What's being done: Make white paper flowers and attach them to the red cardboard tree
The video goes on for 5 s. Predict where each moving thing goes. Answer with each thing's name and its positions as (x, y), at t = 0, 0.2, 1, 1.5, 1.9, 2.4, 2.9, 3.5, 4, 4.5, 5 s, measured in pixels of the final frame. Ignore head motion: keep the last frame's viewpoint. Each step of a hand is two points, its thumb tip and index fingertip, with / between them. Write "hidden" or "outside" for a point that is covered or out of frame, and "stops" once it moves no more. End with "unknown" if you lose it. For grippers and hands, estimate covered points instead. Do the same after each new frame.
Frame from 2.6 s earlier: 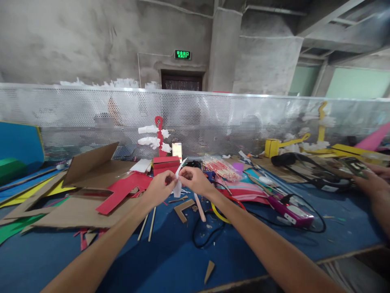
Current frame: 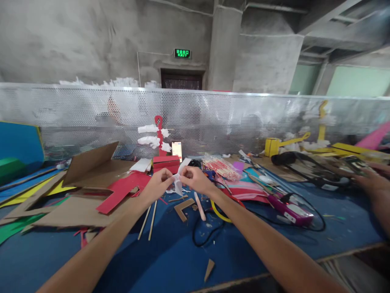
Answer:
white tissue paper strip: (178, 177) (177, 178) (176, 177) (169, 175) (167, 174) (157, 172) (158, 166) (174, 181) (177, 194) (175, 193) (169, 195)
white tissue paper strip: hidden hidden hidden hidden hidden (190, 167) (177, 217) stops
left hand: (177, 178)/(173, 181) (177, 179)/(175, 178) (168, 179)/(168, 182) (159, 175)/(158, 178) (155, 172)/(153, 176) (155, 169)/(155, 167) (164, 167)/(164, 168) (173, 179)/(172, 177) (177, 193)/(178, 185) (178, 187)/(176, 192) (175, 185)/(174, 190)
right hand: (180, 178)/(183, 180) (179, 179)/(180, 177) (181, 181)/(180, 179) (185, 176)/(185, 177) (187, 174)/(187, 175) (193, 166)/(193, 165) (177, 203)/(173, 197) (180, 181)/(180, 181) (180, 190)/(178, 189) (177, 202)/(174, 184) (181, 194)/(174, 189)

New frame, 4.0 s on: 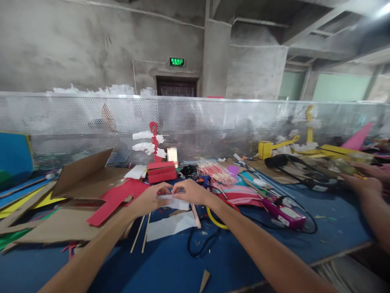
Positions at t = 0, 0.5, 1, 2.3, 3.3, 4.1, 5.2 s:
white tissue paper strip: (171, 201) (169, 200) (163, 202) (169, 197) (171, 194) (172, 192) (174, 192)
left hand: (171, 200)/(172, 192) (172, 194)/(170, 199) (169, 192)/(169, 197) (173, 198)/(167, 206) (168, 198)/(168, 202) (169, 197)/(170, 200) (176, 197)/(175, 189)
right hand: (175, 196)/(173, 196) (171, 209)/(168, 191) (175, 201)/(168, 196) (174, 197)/(169, 196) (175, 191)/(172, 189) (175, 189)/(173, 184) (177, 184)/(175, 181)

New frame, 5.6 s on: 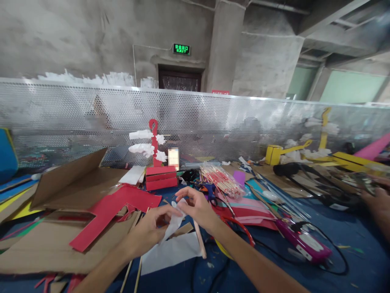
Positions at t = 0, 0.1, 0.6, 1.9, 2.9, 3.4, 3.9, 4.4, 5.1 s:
white tissue paper strip: (175, 220) (174, 220) (172, 217) (170, 214) (170, 212) (175, 214) (174, 213) (174, 213) (169, 212)
left hand: (178, 228)/(182, 218) (178, 227)/(181, 221) (174, 218)/(182, 211) (173, 218)/(178, 210) (172, 217)/(177, 209) (175, 225)/(184, 217) (175, 222)/(183, 211) (177, 224)/(184, 212) (165, 209)/(173, 206)
right hand: (180, 205)/(177, 197) (181, 204)/(178, 197) (181, 202)/(179, 199) (184, 196)/(182, 193) (182, 201)/(181, 197) (183, 197)/(182, 196) (184, 196)/(182, 194) (184, 195)/(182, 193) (179, 207)/(175, 208)

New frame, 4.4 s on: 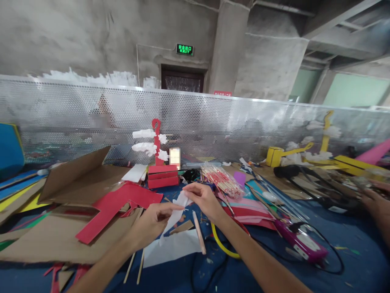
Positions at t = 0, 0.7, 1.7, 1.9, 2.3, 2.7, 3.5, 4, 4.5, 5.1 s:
white tissue paper strip: (176, 210) (171, 208) (167, 202) (166, 199) (167, 198) (172, 201) (170, 222) (172, 217) (173, 222) (176, 217)
left hand: (178, 220)/(186, 209) (167, 205)/(174, 203) (166, 202)/(167, 197) (164, 201)/(161, 197) (163, 196)/(161, 191) (167, 203)/(165, 201) (176, 212)/(174, 218) (173, 216)/(171, 222) (174, 226)/(174, 230) (176, 223)/(175, 225)
right hand: (185, 193)/(183, 191) (180, 205)/(177, 205) (178, 202)/(181, 201) (180, 200)/(184, 198) (181, 199)/(185, 194) (183, 198)/(184, 194) (175, 227)/(169, 213) (177, 224)/(172, 216) (176, 221)/(174, 221) (180, 209)/(177, 209)

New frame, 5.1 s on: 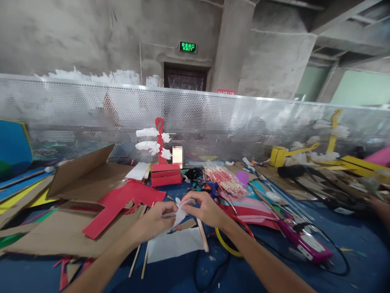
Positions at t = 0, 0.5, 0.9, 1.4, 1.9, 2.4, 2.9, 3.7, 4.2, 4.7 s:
white tissue paper strip: (180, 215) (182, 216) (179, 215) (175, 209) (172, 209) (176, 208) stops
left hand: (180, 221)/(179, 223) (184, 225)/(181, 223) (180, 216)/(185, 210) (172, 203)/(178, 201) (167, 206)/(174, 197) (170, 207)/(179, 198) (170, 203)/(178, 196) (173, 207)/(179, 198) (169, 207)/(176, 202) (175, 205)/(177, 204)
right hand: (184, 207)/(181, 207) (183, 204)/(183, 206) (184, 200)/(181, 196) (179, 204)/(179, 206) (174, 228)/(174, 213) (182, 211)/(179, 209) (180, 206)/(179, 208) (181, 207)/(179, 208) (179, 206)/(179, 207) (182, 205)/(180, 200)

